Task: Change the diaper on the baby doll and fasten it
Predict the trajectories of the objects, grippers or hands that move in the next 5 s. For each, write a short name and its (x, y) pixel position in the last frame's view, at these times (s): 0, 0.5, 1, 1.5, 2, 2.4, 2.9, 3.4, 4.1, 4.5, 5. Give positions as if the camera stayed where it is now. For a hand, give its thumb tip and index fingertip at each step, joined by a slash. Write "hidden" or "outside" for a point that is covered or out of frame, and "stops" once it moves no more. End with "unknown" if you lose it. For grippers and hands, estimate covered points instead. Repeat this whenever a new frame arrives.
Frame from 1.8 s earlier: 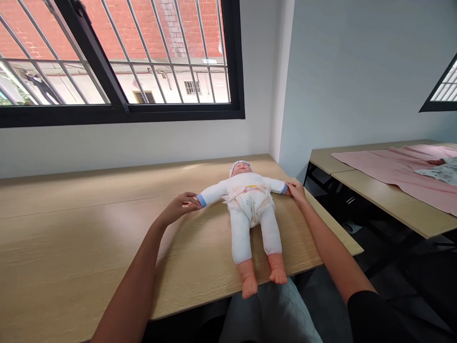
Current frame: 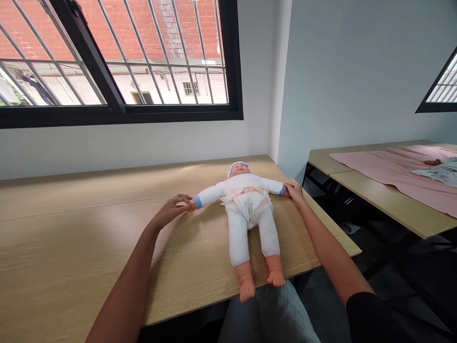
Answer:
left hand: (194, 207)/(191, 206) (198, 203)/(196, 203) (201, 205)/(195, 200) (190, 197)/(186, 199) (206, 210)/(200, 213) (200, 206)/(196, 209) (202, 213)/(195, 217) stops

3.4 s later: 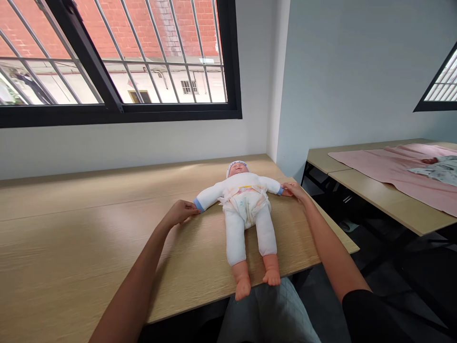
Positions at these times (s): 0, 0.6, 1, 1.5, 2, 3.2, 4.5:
left hand: (201, 212)/(194, 217) (201, 212)/(195, 216) (200, 212)/(194, 216) (199, 211)/(193, 215) (196, 211)/(189, 214) (217, 194)/(218, 191) (226, 187)/(227, 187)

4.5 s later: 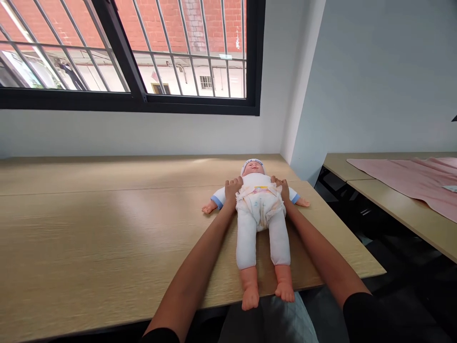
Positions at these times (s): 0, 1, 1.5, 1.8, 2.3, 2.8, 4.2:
baby doll in white outfit: (258, 193) (258, 194) (259, 189) (272, 249) (281, 300) (282, 284) hidden
white diaper with colorful waistband: (260, 203) (260, 203) (260, 203) (274, 285) outside (280, 326) (282, 323)
right hand: (270, 185)/(270, 183) (277, 198)/(276, 203) (279, 191)/(272, 192) (307, 218)/(296, 215) (324, 268)/(313, 247) (328, 304)/(318, 263) unknown

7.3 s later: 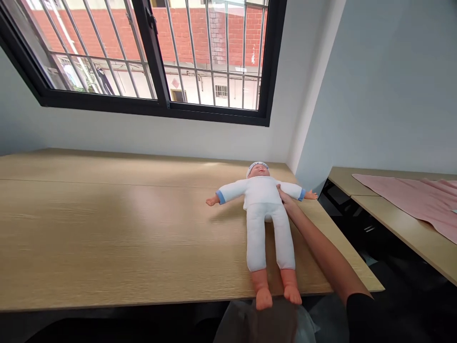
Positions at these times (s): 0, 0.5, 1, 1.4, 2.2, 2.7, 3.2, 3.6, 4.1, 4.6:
right hand: (275, 181)/(269, 191) (282, 195)/(278, 199) (289, 201)/(289, 202) (292, 201)/(291, 203) (289, 297)/(290, 286) (291, 297)/(290, 285) (287, 300)/(295, 282) (290, 299)/(292, 279) (294, 288)/(299, 259) (285, 243)/(285, 231)

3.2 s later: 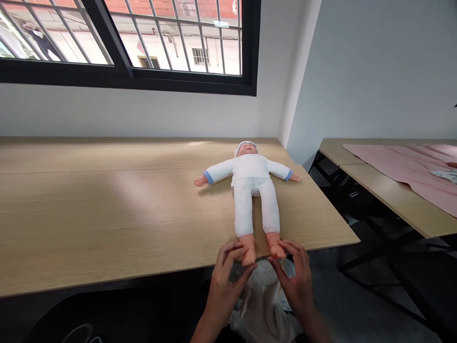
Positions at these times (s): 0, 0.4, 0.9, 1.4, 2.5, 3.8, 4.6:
white diaper with colorful waistband: (262, 301) (262, 301) (262, 301) (262, 301) (262, 301) (262, 301) (269, 290)
left hand: (250, 264)/(247, 251) (248, 261)/(253, 241) (247, 249)/(245, 224) (247, 206)/(248, 199) (245, 185)/(244, 190) (247, 269)/(244, 247) (273, 320)/(282, 315)
right hand: (273, 259)/(280, 244) (275, 258)/(277, 242) (278, 249)/(283, 225) (271, 213)/(271, 202) (268, 188)/(270, 202) (277, 265)/(283, 246) (276, 325)/(269, 315)

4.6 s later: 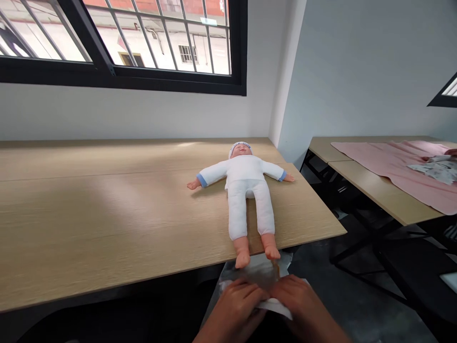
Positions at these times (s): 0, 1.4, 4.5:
white diaper with colorful waistband: (261, 286) hidden (244, 212)
left hand: (266, 314)/(275, 308) (225, 220)/(256, 225) (238, 236)/(254, 238)

